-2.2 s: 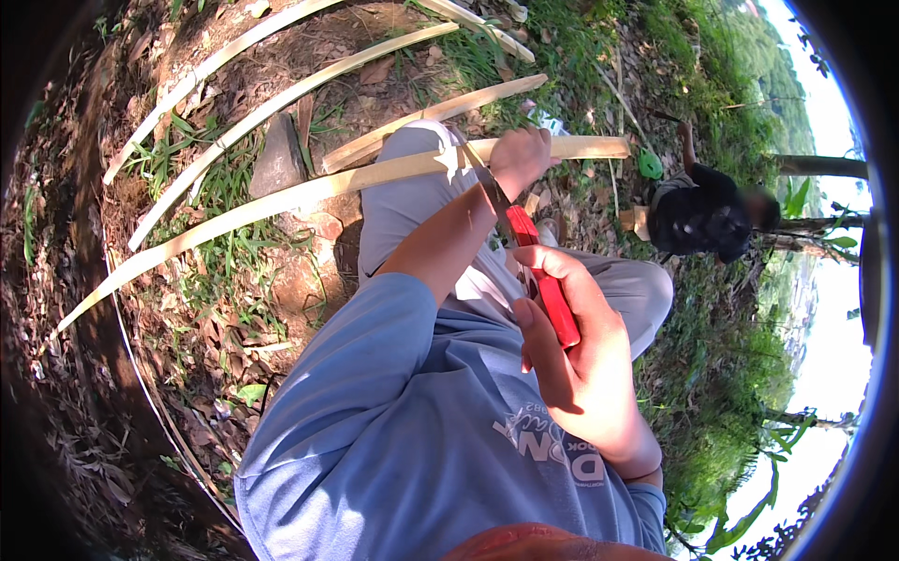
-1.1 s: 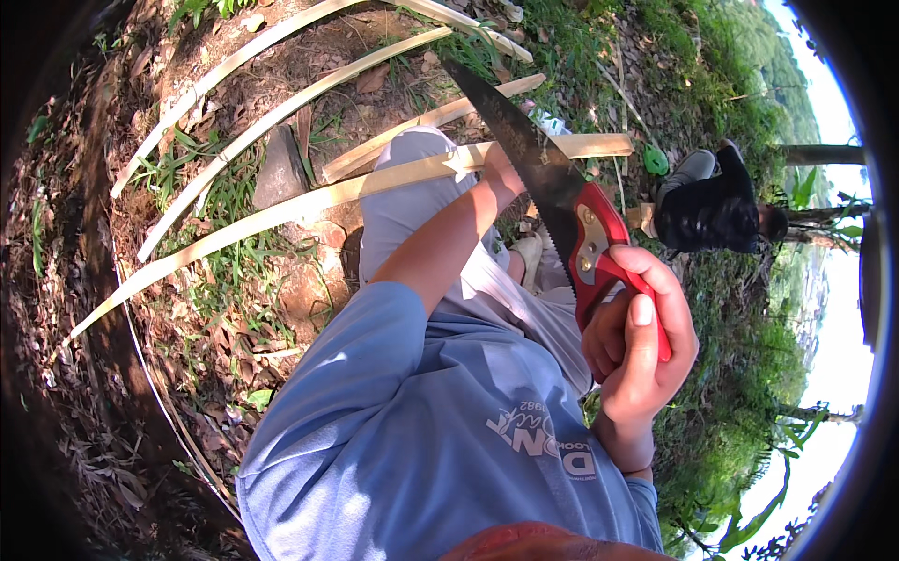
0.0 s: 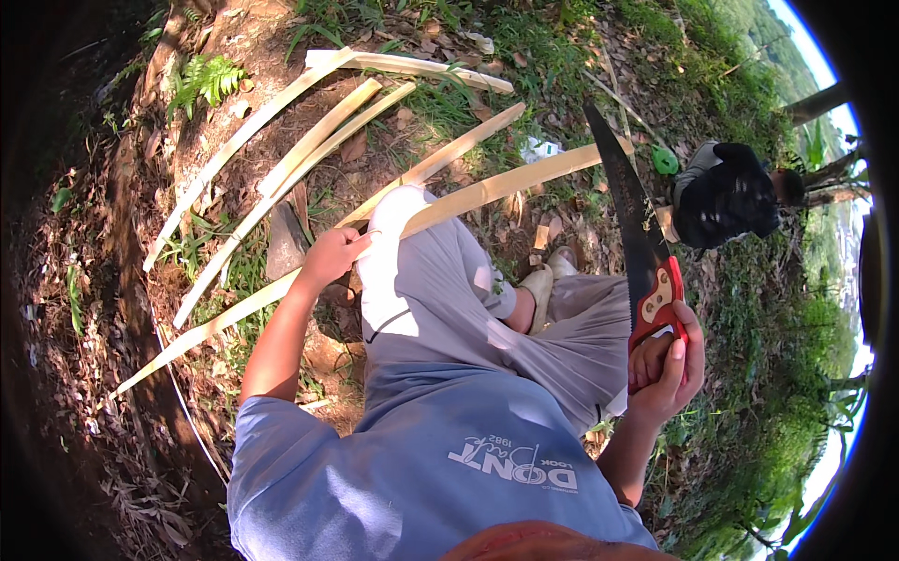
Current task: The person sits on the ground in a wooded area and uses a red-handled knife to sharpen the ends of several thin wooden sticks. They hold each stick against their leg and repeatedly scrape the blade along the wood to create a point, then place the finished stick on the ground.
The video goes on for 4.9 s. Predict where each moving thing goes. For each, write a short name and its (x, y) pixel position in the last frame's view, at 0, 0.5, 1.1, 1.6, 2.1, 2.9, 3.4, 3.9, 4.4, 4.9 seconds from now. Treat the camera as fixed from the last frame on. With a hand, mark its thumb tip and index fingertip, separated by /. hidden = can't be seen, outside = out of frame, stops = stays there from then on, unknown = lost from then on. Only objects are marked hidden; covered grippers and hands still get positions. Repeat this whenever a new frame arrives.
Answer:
red-handled pruning saw: (648, 255) (559, 206) (561, 225) (528, 149) (521, 155) (527, 165) (525, 179) (543, 203) (565, 265) (624, 265)
long tapered bamboo strip: (365, 243) (402, 225) (420, 223) (410, 229) (409, 228) (406, 232) (405, 233) (408, 230) (414, 224) (423, 230)
left hand: (374, 239)/(354, 256) (452, 207)/(423, 203) (510, 205)/(492, 189) (505, 202)/(491, 190) (503, 200)/(493, 187) (506, 206)/(490, 192) (505, 213)/(492, 198) (507, 220)/(499, 211) (506, 214)/(499, 206) (512, 211)/(507, 210)
right hand: (684, 339)/(674, 302) (580, 272)/(578, 240) (584, 284)/(594, 248) (549, 183)/(554, 162) (541, 185)/(546, 166) (546, 200)/(546, 178) (542, 226)/(545, 197) (558, 246)/(563, 218) (581, 329)/(588, 297) (641, 342)/(653, 308)

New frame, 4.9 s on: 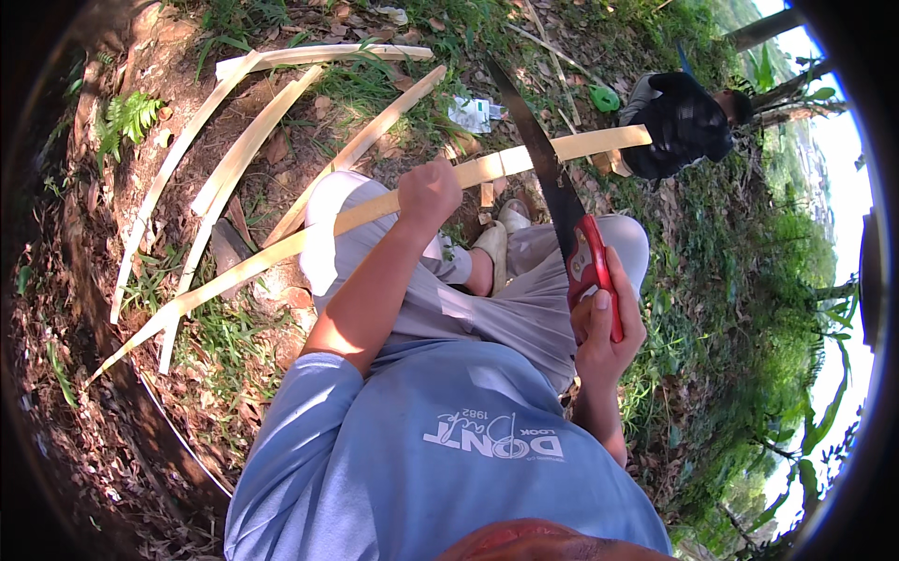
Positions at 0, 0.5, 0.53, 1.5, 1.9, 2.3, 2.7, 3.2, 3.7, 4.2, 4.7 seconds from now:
red-handled pruning saw: (566, 210) (550, 157) (551, 153) (472, 143) (454, 150) (425, 127) (445, 156) (479, 208) (446, 161) (455, 178) (498, 236)
long tapered bamboo strip: (360, 215) (323, 220) (324, 218) (351, 217) (347, 223) (336, 227) (334, 231) (339, 229) (339, 225) (347, 221) (338, 225)
left hand: (446, 176)/(441, 177) (495, 170)/(493, 170) (499, 166)/(497, 166) (416, 176)/(407, 171) (413, 178)/(408, 176) (413, 175)/(409, 173) (415, 177)/(411, 176) (413, 179)/(409, 177) (413, 178)/(408, 174) (421, 184)/(409, 176) (414, 182)/(405, 180)
right hand: (600, 288)/(608, 250) (569, 225)/(578, 196) (572, 223)/(581, 194) (502, 199)/(504, 162) (492, 195)/(490, 161) (458, 163)/(456, 134) (483, 200)/(479, 171) (522, 261)/(520, 227) (479, 209)/(478, 182) (484, 230)/(482, 200) (533, 296)/(532, 262)

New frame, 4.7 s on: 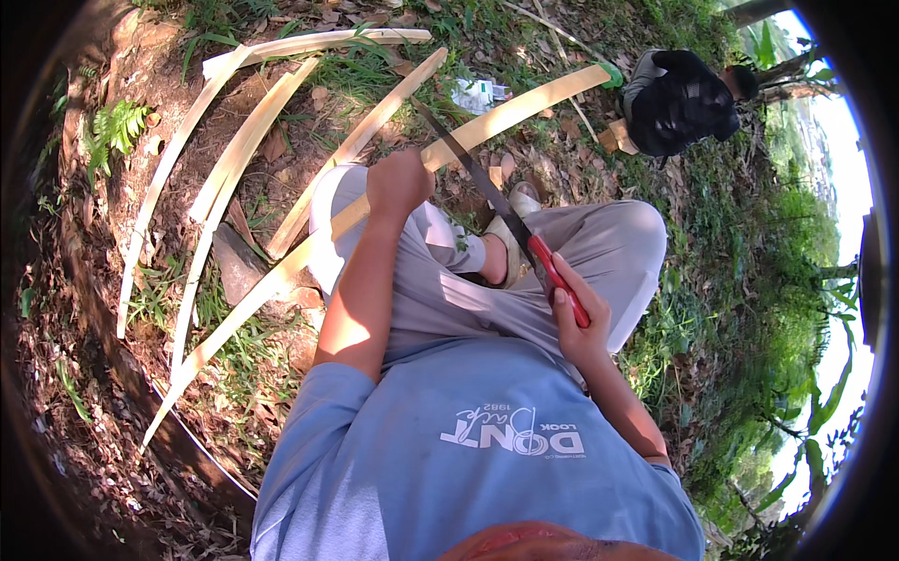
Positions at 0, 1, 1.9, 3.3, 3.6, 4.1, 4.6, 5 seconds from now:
red-handled pruning saw: (517, 227) (534, 262) (531, 251) (451, 141) (494, 203) (438, 132) (504, 226) (442, 140)
right hand: (555, 289)/(553, 253) (580, 341)/(578, 305) (579, 326)/(577, 291) (487, 176)/(483, 146) (542, 263)/(538, 227) (465, 161)/(462, 137) (545, 286)/(543, 250) (477, 179)/(474, 153)

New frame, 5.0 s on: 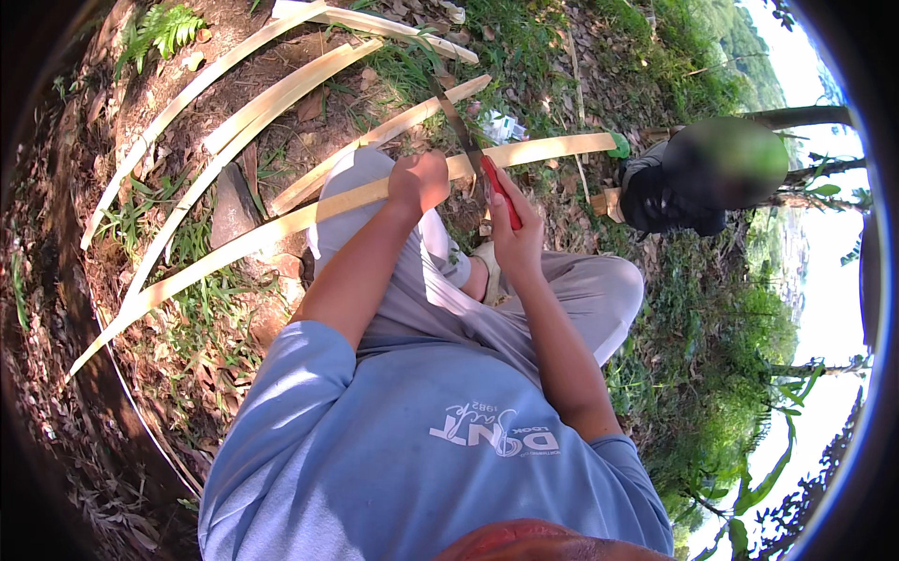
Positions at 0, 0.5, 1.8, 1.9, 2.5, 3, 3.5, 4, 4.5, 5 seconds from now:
red-handled pruning saw: (478, 157) (508, 232) (476, 163) (466, 124) (539, 273) (477, 158) (536, 257) (539, 268) (485, 155) (516, 242)
long tapered bamboo strip: (337, 203) (346, 202) (368, 191) (362, 191) (358, 186) (356, 186) (345, 183) (347, 181) (350, 195) (349, 184)
left hand: (434, 175)/(432, 172) (436, 177)/(431, 172) (429, 179)/(420, 170) (433, 174)/(425, 164) (425, 174)/(418, 164) (425, 173)/(422, 162) (427, 167)/(416, 165) (443, 162)/(427, 160) (439, 167)/(425, 166) (442, 160)/(419, 153)
right hand: (498, 201)/(500, 178) (529, 292)/(534, 261) (485, 212)/(492, 180) (471, 160)/(478, 134) (550, 330)/(557, 291) (486, 207)/(492, 178) (555, 331)/(564, 296) (557, 331)/(565, 293) (496, 205)/(502, 175) (536, 302)/(541, 268)

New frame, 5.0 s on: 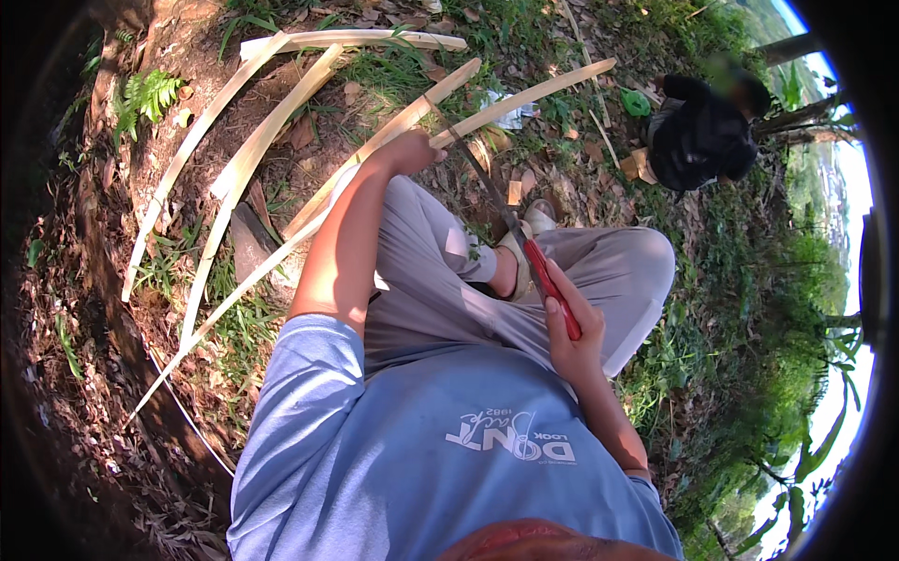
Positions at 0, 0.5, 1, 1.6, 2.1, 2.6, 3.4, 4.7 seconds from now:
red-handled pruning saw: (518, 233) (454, 125) (530, 256) (479, 168) (476, 172) (469, 154) (460, 140) (448, 125)
long tapered bamboo strip: (357, 196) (352, 202) (357, 196) (354, 200) (359, 211) (348, 214) (353, 214) (374, 194)
left hand: (444, 155)/(422, 151) (444, 161)/(431, 156) (445, 160)/(425, 154) (439, 158)/(425, 157) (445, 169)/(434, 160) (454, 171)/(441, 169) (437, 164)/(437, 165) (442, 160)/(429, 160)
right hand: (548, 296)/(550, 258) (477, 182)/(477, 149) (558, 325)/(561, 288) (500, 218)/(502, 182) (505, 227)/(506, 185) (494, 213)/(500, 172) (484, 155)/(485, 138) (457, 164)/(462, 134)

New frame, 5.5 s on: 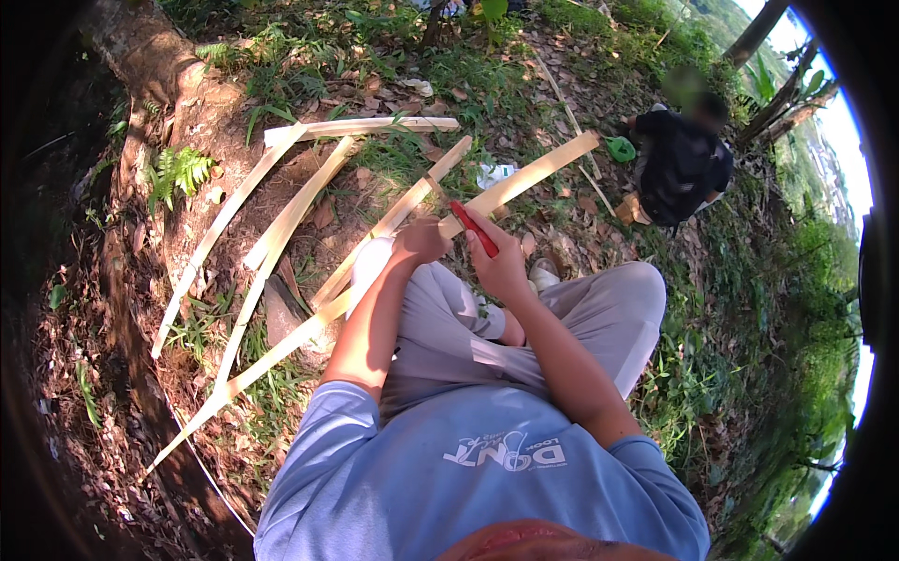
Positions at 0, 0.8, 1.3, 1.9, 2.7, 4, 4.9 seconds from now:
red-handled pruning saw: (449, 203) (514, 290) (455, 213) (463, 223) (507, 276) (503, 287) (449, 203)
left hand: (449, 240)/(437, 234) (440, 237)/(435, 232) (441, 235)/(432, 228) (438, 237)/(428, 227) (433, 232)/(426, 224) (433, 232)/(431, 223) (444, 245)/(435, 234)
right hand: (469, 235)/(468, 211) (546, 341)/(544, 307) (478, 251)/(477, 225) (486, 262)/(485, 233) (539, 328)/(537, 292) (523, 331)/(523, 293) (467, 234)/(466, 207)

